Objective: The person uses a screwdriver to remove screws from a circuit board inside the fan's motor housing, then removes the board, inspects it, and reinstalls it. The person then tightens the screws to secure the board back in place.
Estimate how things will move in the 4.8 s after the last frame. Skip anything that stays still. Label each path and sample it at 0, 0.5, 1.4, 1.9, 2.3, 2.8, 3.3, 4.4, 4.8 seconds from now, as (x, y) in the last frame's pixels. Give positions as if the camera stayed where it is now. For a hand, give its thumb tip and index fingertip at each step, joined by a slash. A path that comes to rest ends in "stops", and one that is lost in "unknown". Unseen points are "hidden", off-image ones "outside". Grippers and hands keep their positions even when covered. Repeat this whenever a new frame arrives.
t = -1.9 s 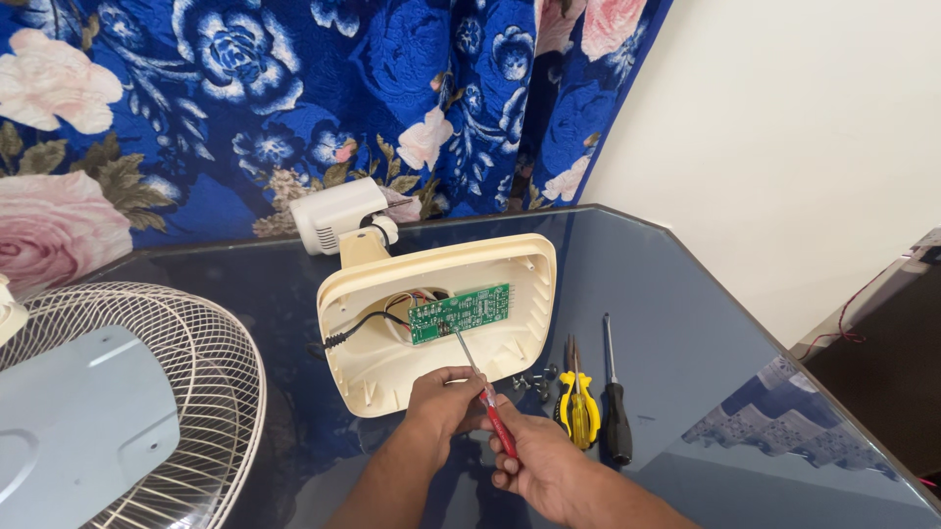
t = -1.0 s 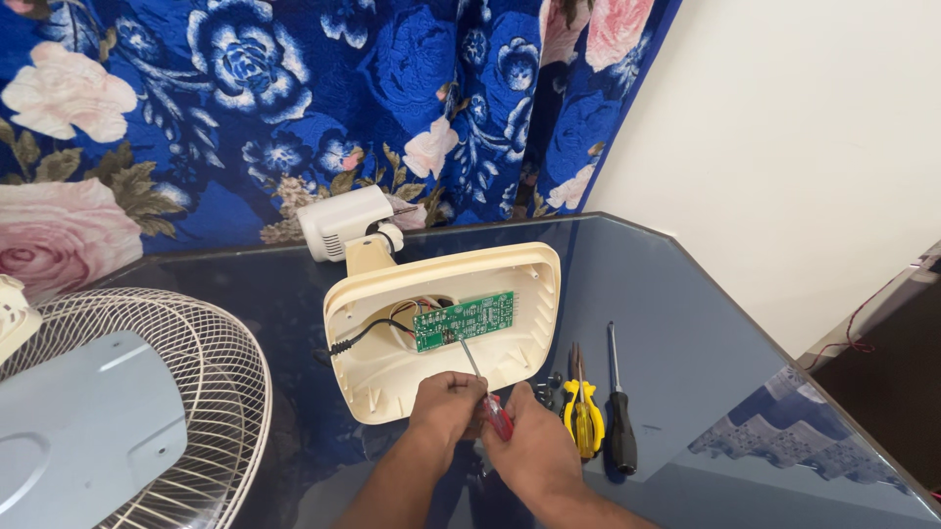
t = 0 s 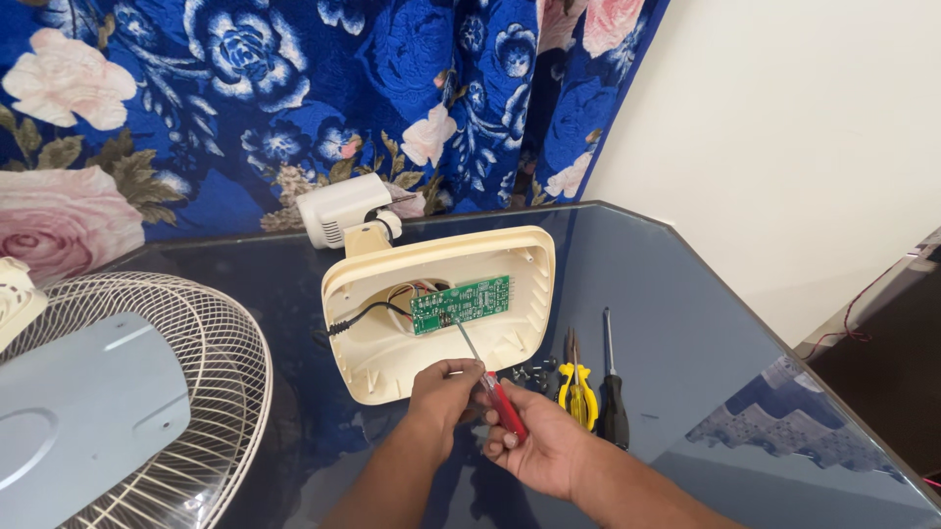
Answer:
right hand: (503, 380)/(483, 400) (492, 381)/(490, 405) (522, 379)/(502, 399) (509, 383)/(488, 397) (507, 382)/(491, 402) (488, 381)/(501, 397) (486, 405)/(509, 381) (499, 378)/(490, 398) (487, 379)/(491, 396)

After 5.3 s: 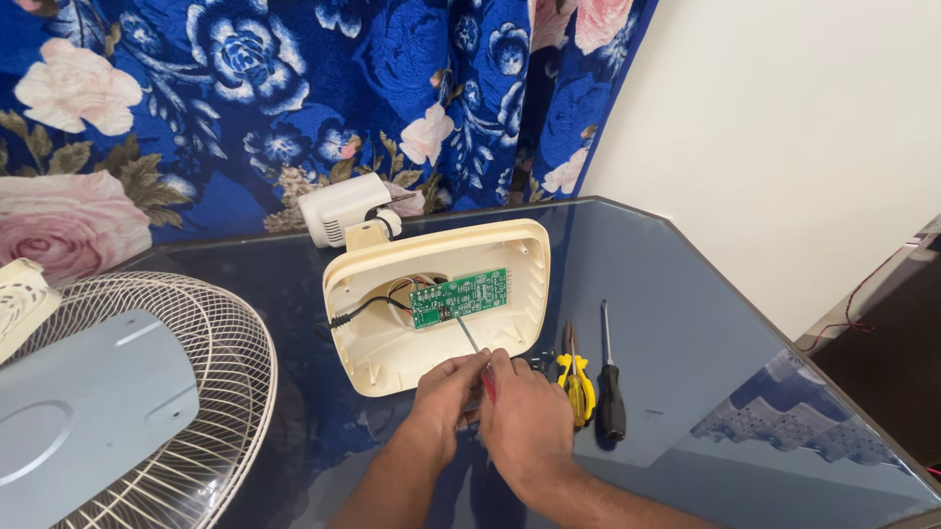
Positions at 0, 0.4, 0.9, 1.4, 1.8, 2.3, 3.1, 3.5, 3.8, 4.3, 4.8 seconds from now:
right hand: (488, 396)/(499, 361) (506, 366)/(491, 389) (497, 381)/(477, 392) (493, 373)/(491, 393) (489, 385)/(508, 383) (484, 396)/(505, 367) (507, 374)/(474, 393) (492, 368)/(482, 391) (487, 375)/(495, 390) (485, 391)/(507, 374) (527, 364)/(500, 390)

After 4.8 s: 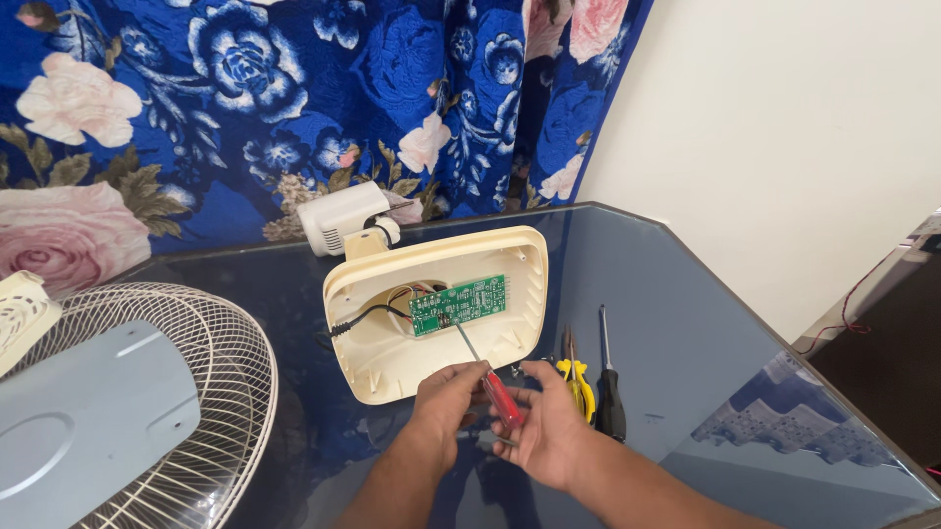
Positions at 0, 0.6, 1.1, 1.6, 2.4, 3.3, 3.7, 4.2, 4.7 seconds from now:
red-handled screwdriver: (490, 379) (490, 380) (487, 376) (493, 373) (488, 378) (487, 378) (491, 391) (487, 402) (497, 426)
left hand: (483, 365)/(484, 373) (485, 366)/(486, 376) (484, 364)/(486, 373) (485, 361)/(487, 373) (477, 363)/(484, 373) (468, 361)/(477, 369) (465, 360)/(476, 366) (461, 348)/(464, 345) (462, 334)/(465, 340)
right hand: (526, 367)/(500, 394) (503, 379)/(480, 395) (493, 377)/(489, 399) (487, 386)/(510, 380) (532, 374)/(480, 405) (485, 394)/(498, 407) (476, 415)/(496, 412) (473, 432)/(478, 429) (486, 456)/(492, 455)

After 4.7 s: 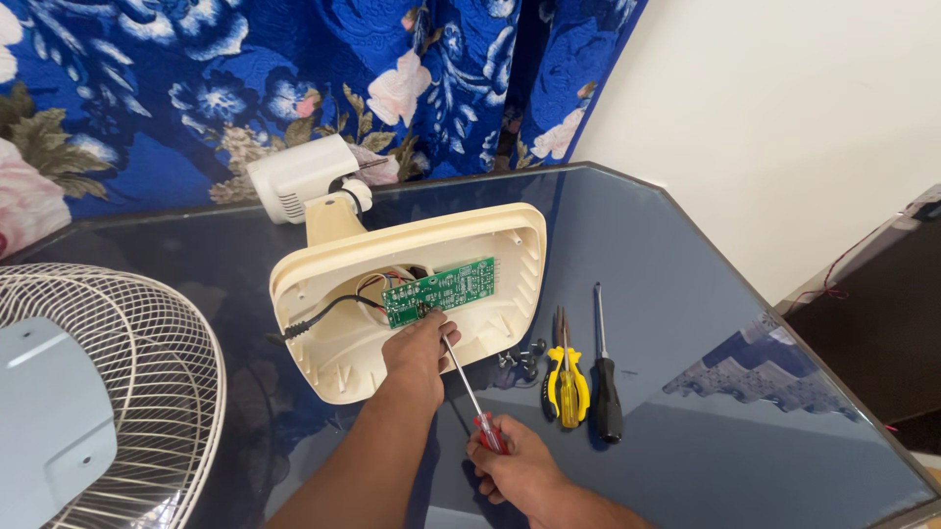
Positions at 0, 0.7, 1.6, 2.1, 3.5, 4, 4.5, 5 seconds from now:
red-handled screwdriver: (481, 417) (483, 424) (483, 429) (486, 435) (446, 484) stops
left hand: (440, 314)/(443, 320) (440, 311)/(439, 319) (440, 311)/(441, 319) (444, 332)/(445, 340) (330, 481)/(317, 487) (341, 481)/(327, 483) (370, 392)/(361, 383) (383, 314)/(377, 308)
right hand: (469, 449)/(475, 447) (472, 460)/(477, 456) (474, 465)/(479, 460) (481, 465)/(490, 460) (406, 523)/(413, 478) (430, 494)/(435, 459) (476, 309)/(493, 283) (472, 287)/(486, 273)

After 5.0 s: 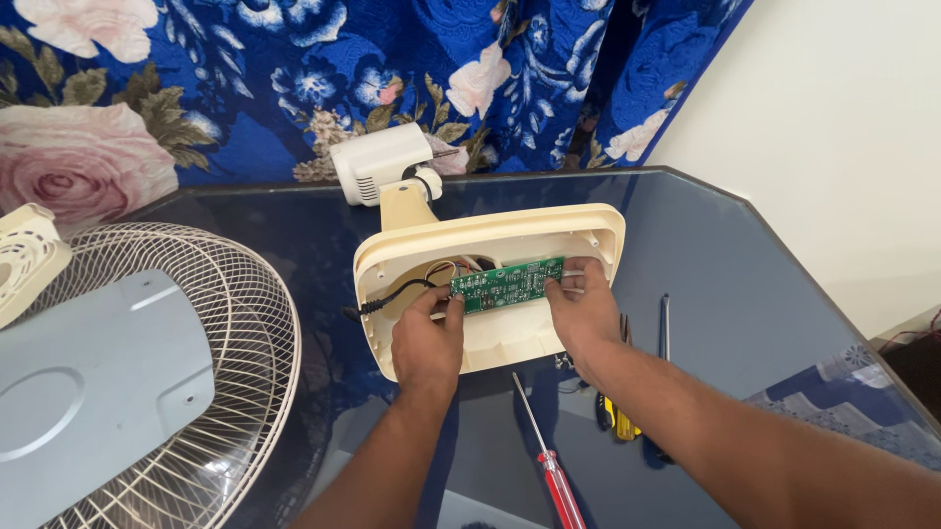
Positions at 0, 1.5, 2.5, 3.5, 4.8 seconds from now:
green circuit board: (507, 285) (509, 344) (495, 388) (489, 394) (484, 381)
left hand: (459, 299)/(452, 292) (444, 306)/(462, 316) (448, 300)/(477, 314) (406, 315)/(460, 332) (447, 353)/(464, 340)
right hand: (547, 281)/(562, 269) (546, 371)/(577, 352) (510, 457)/(551, 401) (496, 468)/(510, 435) (491, 482)/(518, 422)

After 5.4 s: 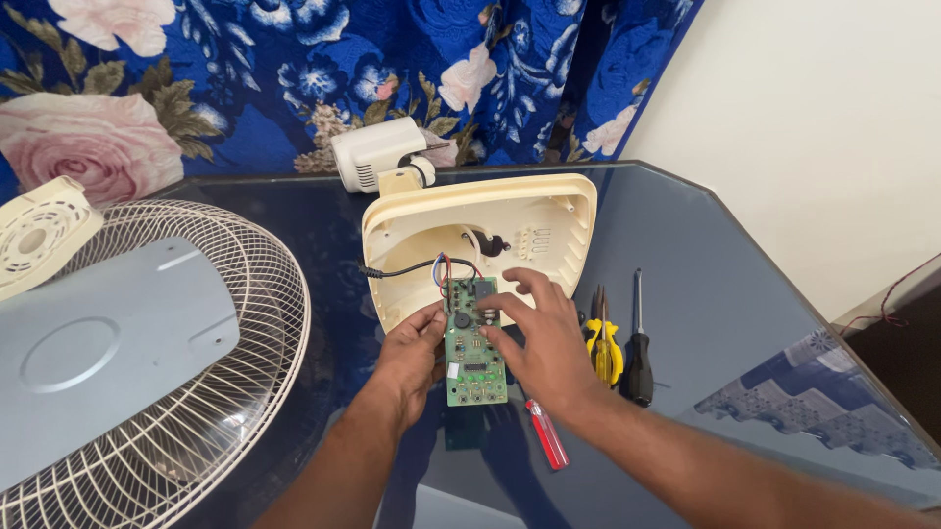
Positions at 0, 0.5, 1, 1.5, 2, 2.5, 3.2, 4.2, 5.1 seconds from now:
green circuit board: (473, 342) (474, 341) (477, 335) (476, 328) (480, 338) (481, 337) (482, 333) (487, 328) (526, 273)
left hand: (442, 314)/(459, 305) (444, 315)/(461, 305) (446, 311)/(457, 303) (448, 312)/(455, 304) (446, 311)/(458, 306) (447, 311)/(457, 302) (446, 308)/(461, 300) (450, 305)/(463, 299) (454, 294)/(445, 286)
right hand: (485, 335)/(485, 311) (484, 318)/(484, 309) (468, 406)/(489, 353) (466, 406)/(463, 369) (511, 369)/(527, 346) (516, 368)/(492, 366) (525, 375)/(501, 379) (484, 409)/(532, 338) (571, 276)/(566, 270)

